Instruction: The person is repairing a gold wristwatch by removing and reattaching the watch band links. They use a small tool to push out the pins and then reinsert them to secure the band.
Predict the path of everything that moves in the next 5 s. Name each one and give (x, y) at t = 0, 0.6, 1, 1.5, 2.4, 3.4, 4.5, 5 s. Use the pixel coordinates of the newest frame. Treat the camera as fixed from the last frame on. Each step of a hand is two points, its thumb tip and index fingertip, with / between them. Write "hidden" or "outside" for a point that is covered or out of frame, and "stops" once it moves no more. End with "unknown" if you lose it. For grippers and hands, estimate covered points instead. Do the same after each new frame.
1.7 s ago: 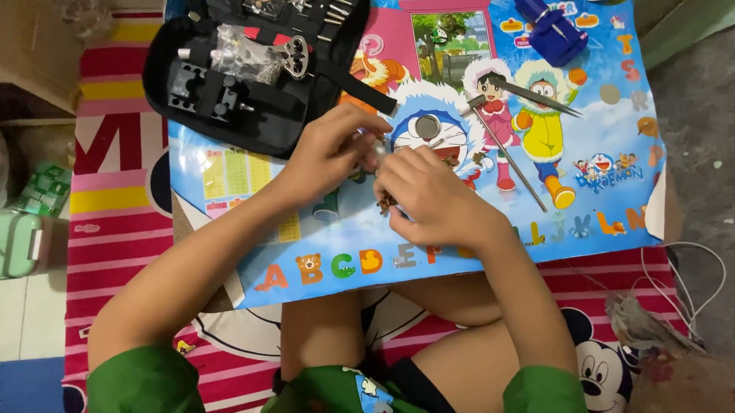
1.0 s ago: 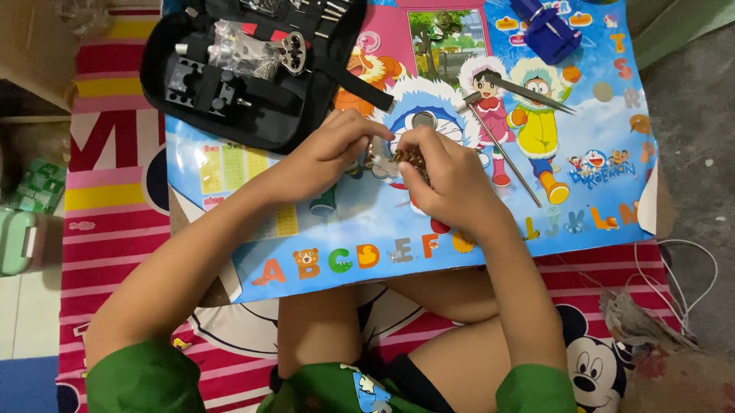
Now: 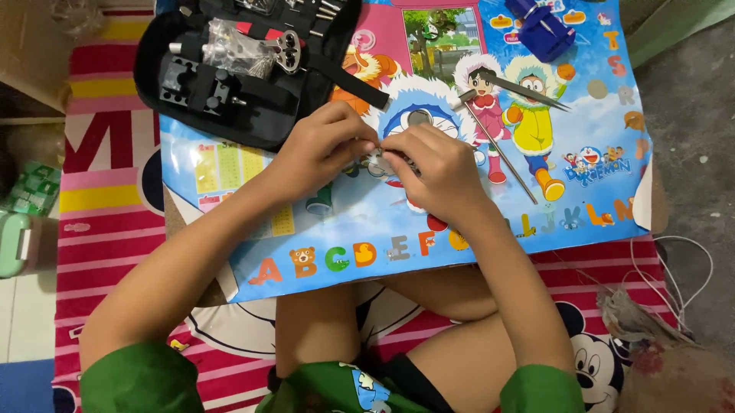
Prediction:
gold wristwatch with link band: (388, 157) (391, 152) (390, 150) (387, 149) (382, 154) (407, 160) stops
left hand: (371, 144)/(375, 143) (368, 146)/(364, 130) (368, 151)/(369, 135) (373, 148)/(378, 139) (373, 156)/(360, 140) (369, 165)/(335, 141) stops
right hand: (385, 150)/(381, 148) (387, 147)/(385, 144) (388, 144)/(384, 140) (385, 145)/(381, 143) (390, 147)/(384, 149) (429, 110)/(437, 115) (419, 114)/(421, 115) (416, 117)/(420, 120)

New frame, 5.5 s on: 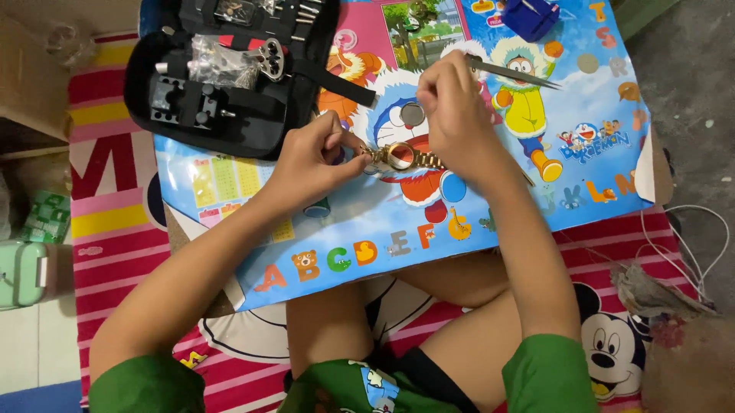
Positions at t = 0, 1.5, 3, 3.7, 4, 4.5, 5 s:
gold wristwatch with link band: (401, 156) (377, 149) (379, 143) (397, 165) (395, 163) (391, 158) (380, 151)
left hand: (363, 163)/(325, 150) (362, 153)/(342, 158) (364, 142)/(337, 168) (370, 151)/(336, 171) (370, 150)/(335, 168) (369, 149)/(337, 168) (367, 146)/(330, 163)
right hand: (427, 94)/(426, 94) (384, 139)/(379, 142) (388, 131)/(380, 134) (391, 137)/(387, 136) (383, 132)/(380, 131) (378, 133)/(374, 136) (370, 142)/(362, 135)

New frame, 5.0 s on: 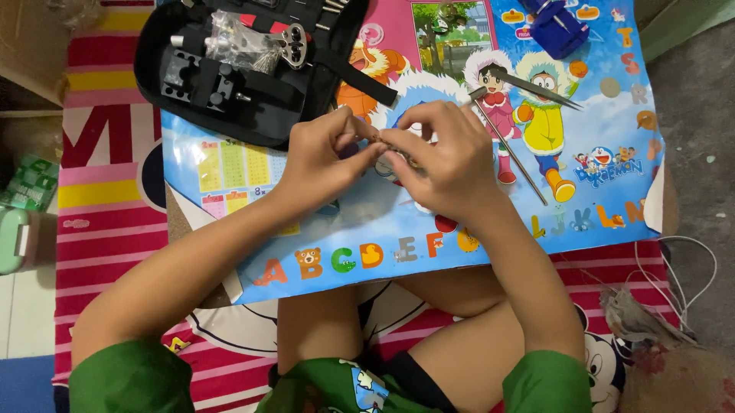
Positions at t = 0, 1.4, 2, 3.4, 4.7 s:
left hand: (383, 146)/(344, 160) (388, 159)/(382, 153) (370, 155)/(380, 151) (376, 158)/(377, 148) (374, 161)/(364, 160)
right hand: (387, 142)/(380, 134) (386, 146)/(381, 151) (390, 141)/(378, 142) (385, 144)/(380, 136) (402, 146)/(403, 127)

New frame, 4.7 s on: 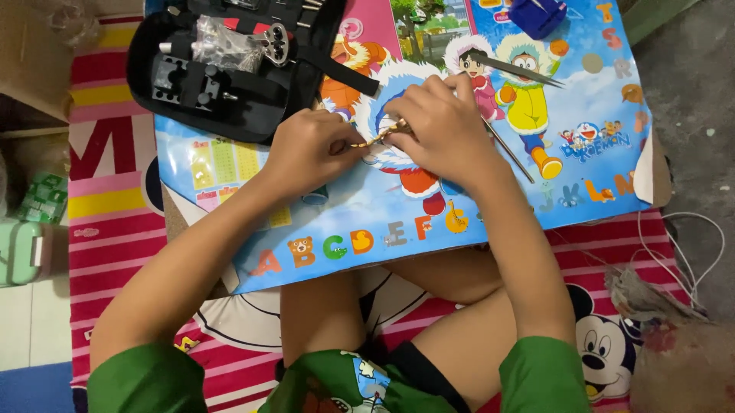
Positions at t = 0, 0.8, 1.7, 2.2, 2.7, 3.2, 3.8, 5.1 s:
gold wristwatch with link band: (388, 130) (403, 125) (407, 135) (406, 135) stops
small metal hammer: (497, 135) (501, 97) (433, 162) (430, 166) stops
right hand: (391, 134)/(390, 114) (499, 88)/(500, 85) (412, 148)/(398, 146) (418, 161)/(397, 146) (412, 149)/(397, 145) (426, 144)/(399, 147) (430, 152)/(395, 144) (426, 146)/(403, 146)

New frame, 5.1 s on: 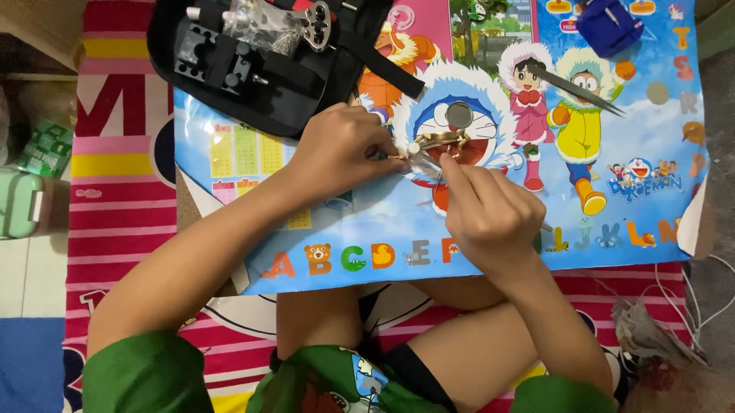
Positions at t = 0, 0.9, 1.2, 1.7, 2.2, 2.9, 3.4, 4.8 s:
gold wristwatch with link band: (440, 139) (448, 143) (444, 143) (452, 146) (371, 75) (352, 111) stops
small metal hammer: (477, 189) (484, 193) (499, 187) (533, 175) (597, 170) (572, 184) (571, 179) (578, 180)
left hand: (400, 162)/(392, 154) (399, 162)/(393, 154) (398, 164)/(392, 154) (410, 150)/(395, 146) (343, 63)/(350, 75) (327, 32)/(335, 59) (326, 35)/(336, 61) (324, 27)/(339, 53)
right hand: (471, 164)/(444, 159) (467, 161)/(451, 155) (481, 153)/(468, 144) (525, 142)/(527, 131) (590, 155)/(599, 143) (560, 162)/(562, 147) stops

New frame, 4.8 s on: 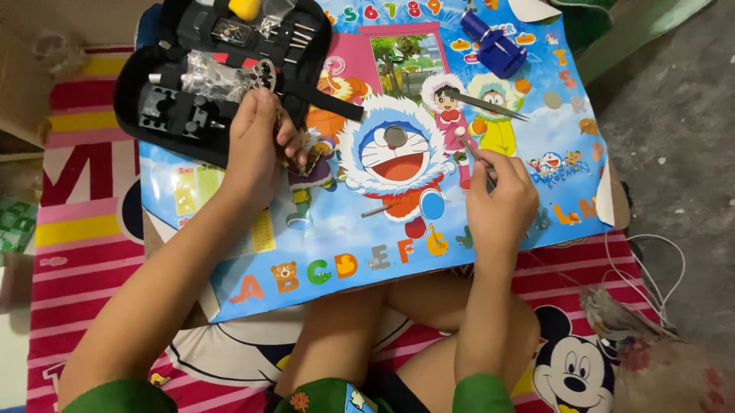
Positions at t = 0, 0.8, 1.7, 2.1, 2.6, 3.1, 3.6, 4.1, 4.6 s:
gold wristwatch with link band: (301, 151) (295, 158) (327, 174) (318, 162) (331, 131) (335, 129) (336, 130) (351, 132) (367, 151)
left hand: (262, 87)/(278, 105) (259, 106)/(270, 119) (288, 141)/(293, 125) (295, 148)/(281, 111) (227, 121)/(268, 103) (221, 126)/(275, 107) (239, 132)/(277, 111) (320, 145)/(303, 137) (352, 173)/(351, 143)
right hand: (479, 166)/(480, 152) (487, 171)/(486, 161) (393, 183)/(394, 150) (339, 198)/(339, 147) (373, 147)/(372, 131) (379, 130)/(378, 116) (384, 132)/(381, 115) (406, 132)/(400, 116) (420, 134)/(423, 117)

